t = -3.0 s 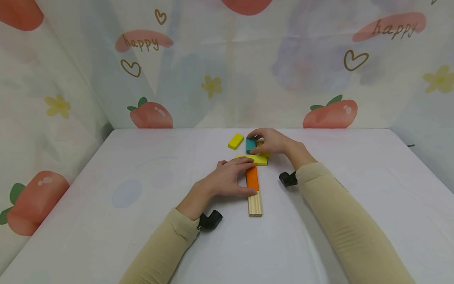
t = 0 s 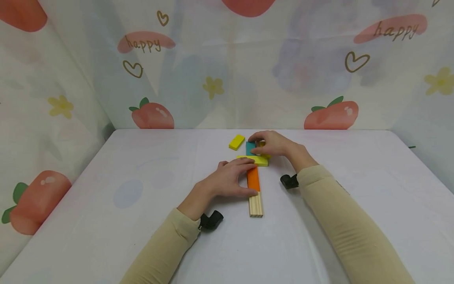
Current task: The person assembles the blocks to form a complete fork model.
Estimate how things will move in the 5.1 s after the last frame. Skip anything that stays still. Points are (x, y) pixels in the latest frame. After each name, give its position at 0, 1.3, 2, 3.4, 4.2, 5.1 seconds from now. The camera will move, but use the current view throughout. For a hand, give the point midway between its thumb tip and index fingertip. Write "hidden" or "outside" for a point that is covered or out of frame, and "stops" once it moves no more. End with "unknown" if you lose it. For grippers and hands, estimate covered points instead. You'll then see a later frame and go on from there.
left hand: (264, 178) (260, 167) (253, 154) (246, 144) stops
right hand: (258, 146) (268, 145) (263, 152) (260, 164) stops

